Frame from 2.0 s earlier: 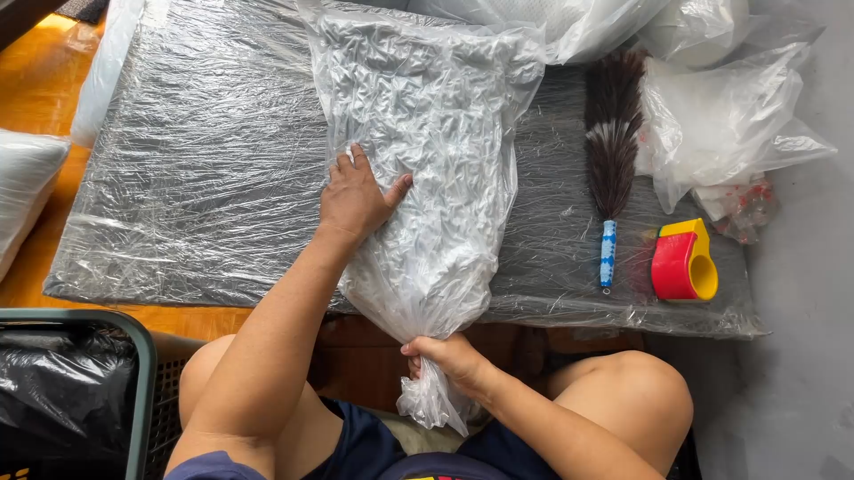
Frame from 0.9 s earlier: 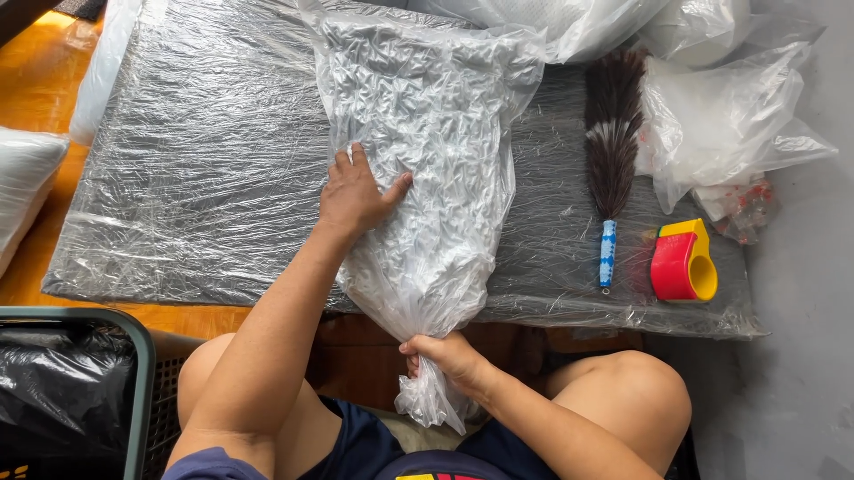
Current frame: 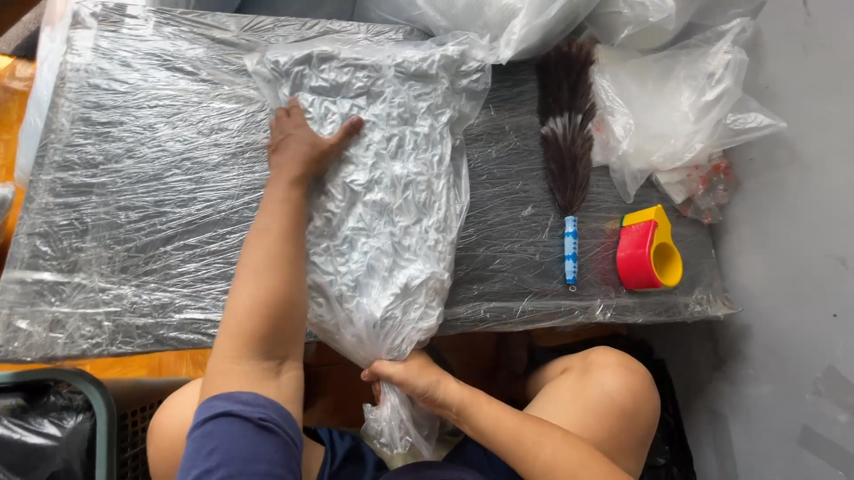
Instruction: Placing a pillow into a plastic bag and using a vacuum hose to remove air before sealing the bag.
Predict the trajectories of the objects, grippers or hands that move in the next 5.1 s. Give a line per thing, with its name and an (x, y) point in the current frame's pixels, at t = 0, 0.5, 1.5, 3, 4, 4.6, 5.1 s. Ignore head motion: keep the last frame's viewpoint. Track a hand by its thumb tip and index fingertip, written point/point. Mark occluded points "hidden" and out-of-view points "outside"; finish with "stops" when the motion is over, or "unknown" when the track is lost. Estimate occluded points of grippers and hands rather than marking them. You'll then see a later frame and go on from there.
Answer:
white pillow in clear plastic bag: (384, 197) (391, 190) (347, 183) (379, 203) (369, 188) stops
left hand: (364, 119)/(289, 96) (435, 83)/(389, 81) (458, 77)/(443, 91) (423, 215)/(384, 151) stops
right hand: (364, 374)/(374, 384) (362, 376)/(374, 385) (366, 364)/(363, 349) (373, 375)/(390, 388) stops

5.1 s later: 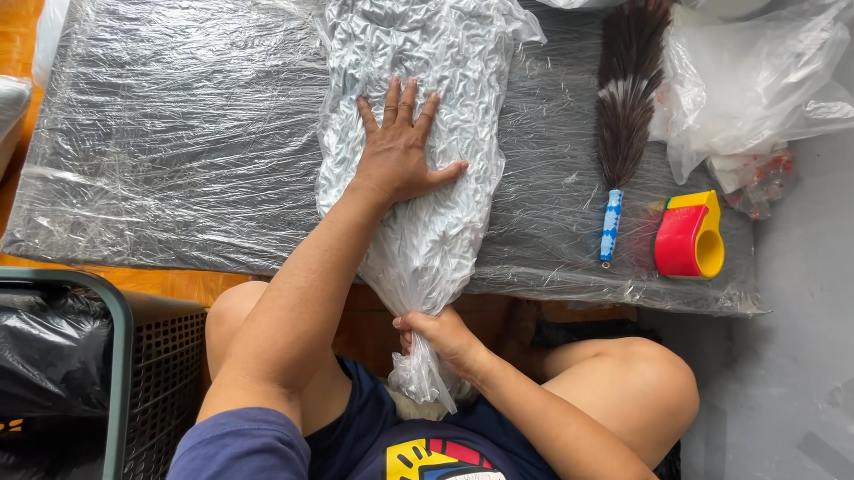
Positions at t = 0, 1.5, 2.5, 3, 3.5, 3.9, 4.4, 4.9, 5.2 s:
white pillow in clear plastic bag: (416, 133) (430, 141) (436, 140) (437, 142) (435, 154) (436, 156) (436, 147) stops
right hand: (397, 322)/(409, 334) (402, 325)/(414, 336) (419, 320)/(437, 328) (419, 322)/(436, 333) (418, 322)/(434, 336) stops

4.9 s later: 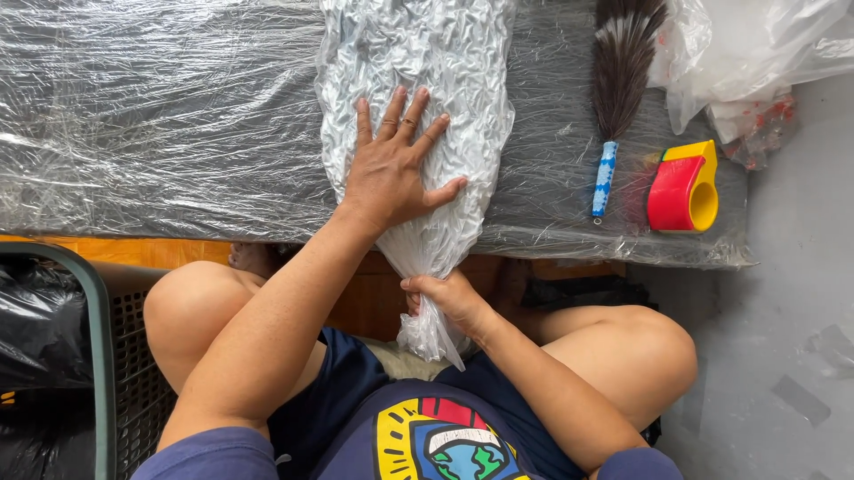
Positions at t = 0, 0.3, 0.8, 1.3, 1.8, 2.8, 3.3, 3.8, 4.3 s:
white pillow in clear plastic bag: (419, 91) (418, 91) (419, 91) (417, 92) (418, 88) (420, 80) (430, 94) (441, 89) (435, 94)
left hand: (465, 183)/(447, 114) (465, 184)/(447, 114) (466, 184)/(447, 115) (466, 184)/(446, 115) (477, 195)/(500, 149) (483, 147)/(481, 104) outside outside unknown

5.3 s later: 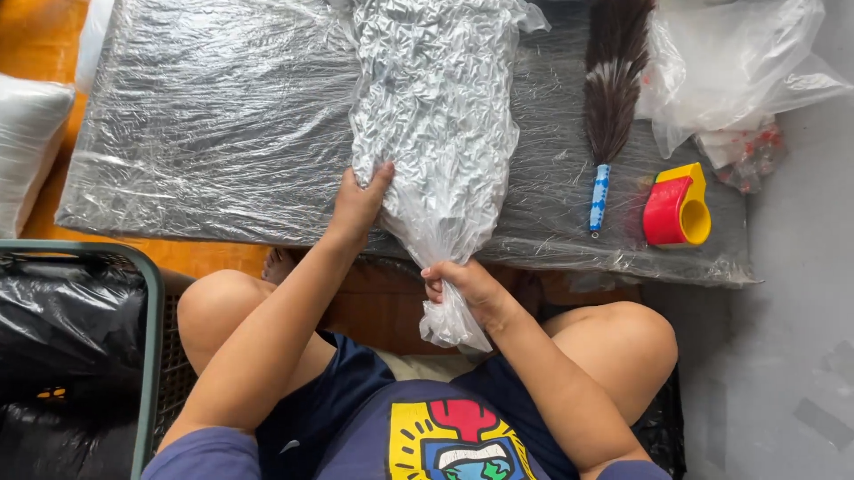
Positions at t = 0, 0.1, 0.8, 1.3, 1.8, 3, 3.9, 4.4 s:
white pillow in clear plastic bag: (435, 113) (434, 116) (432, 126) (434, 127) (434, 127) (431, 119) (416, 116) (398, 124)
gray vacuum hose with nozzle: hidden hidden hidden hidden hidden hidden (437, 349) (414, 334)
left hand: (396, 158)/(376, 173) (390, 158)/(369, 178) (399, 163)/(378, 183) (398, 163)/(377, 182) (398, 162)/(377, 181) (381, 153)/(375, 174) (405, 305)/(432, 288) (441, 310)/(423, 310)
right hand: (425, 273)/(434, 276) (426, 275)/(435, 277) (425, 278)/(438, 285) (425, 279)/(438, 286) (426, 279)/(439, 286) (425, 268)/(439, 275) (409, 236)/(423, 249) (386, 240)/(392, 251)

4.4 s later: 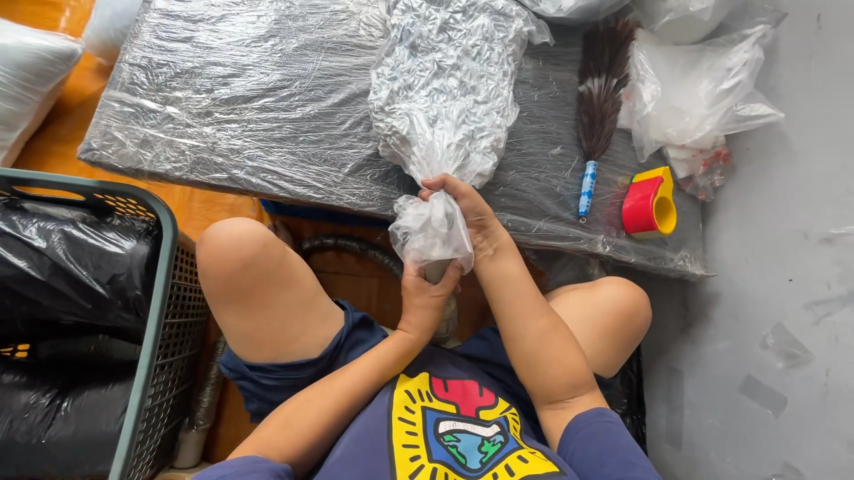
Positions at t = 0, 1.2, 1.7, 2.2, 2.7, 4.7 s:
white pillow in clear plastic bag: (450, 83) (447, 77) (471, 70) (471, 84) (473, 86) hidden
gray vacuum hose with nozzle: (438, 277) (427, 287) (459, 286) (362, 274) (366, 270) (457, 259)
left hand: (461, 261)/(442, 262) (450, 291)/(418, 255) (458, 327)/(445, 295) (379, 273)/(396, 275) (373, 255)/(380, 275) outside
right hand: (424, 187)/(428, 197) (432, 162)/(430, 170) (489, 131)/(499, 155) (486, 196)/(489, 186) (500, 193)/(515, 194) (489, 199)/(498, 191)

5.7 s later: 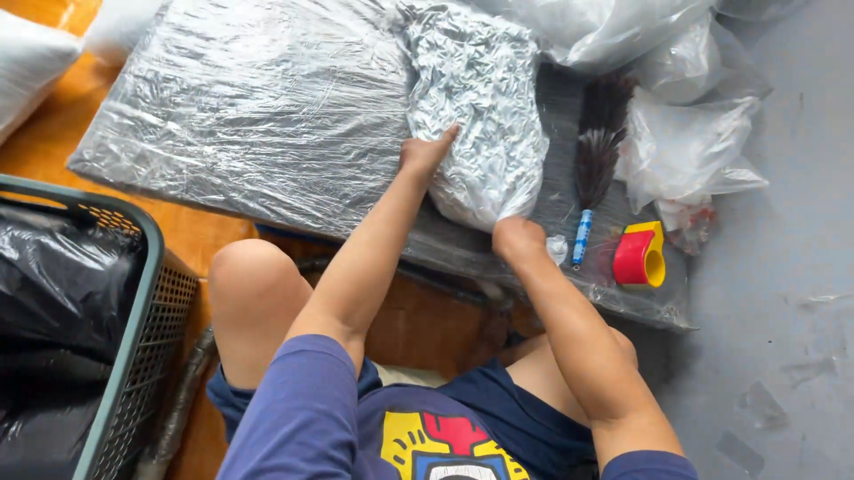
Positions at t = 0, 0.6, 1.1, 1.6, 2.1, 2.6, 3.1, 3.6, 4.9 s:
white pillow in clear plastic bag: (478, 113) (513, 67) (483, 138) (483, 145) (487, 138) (470, 105) (469, 135) (470, 153) (471, 135)
left hand: (456, 125)/(416, 147) (604, 169)/(578, 67) (508, 251)/(526, 201) (477, 194)/(467, 165) (461, 152)/(421, 148) (543, 214)/(534, 114) (489, 256)/(517, 201) (455, 238)/(428, 234) (469, 240)/(461, 244)
right hand: (506, 234)/(512, 236) (439, 226)/(446, 246) (431, 261)/(441, 262) (442, 279)/(452, 285) (458, 273)/(467, 277) (475, 227)/(485, 249) (443, 268)/(451, 286) (449, 276)/(463, 283) (457, 268)/(469, 245)

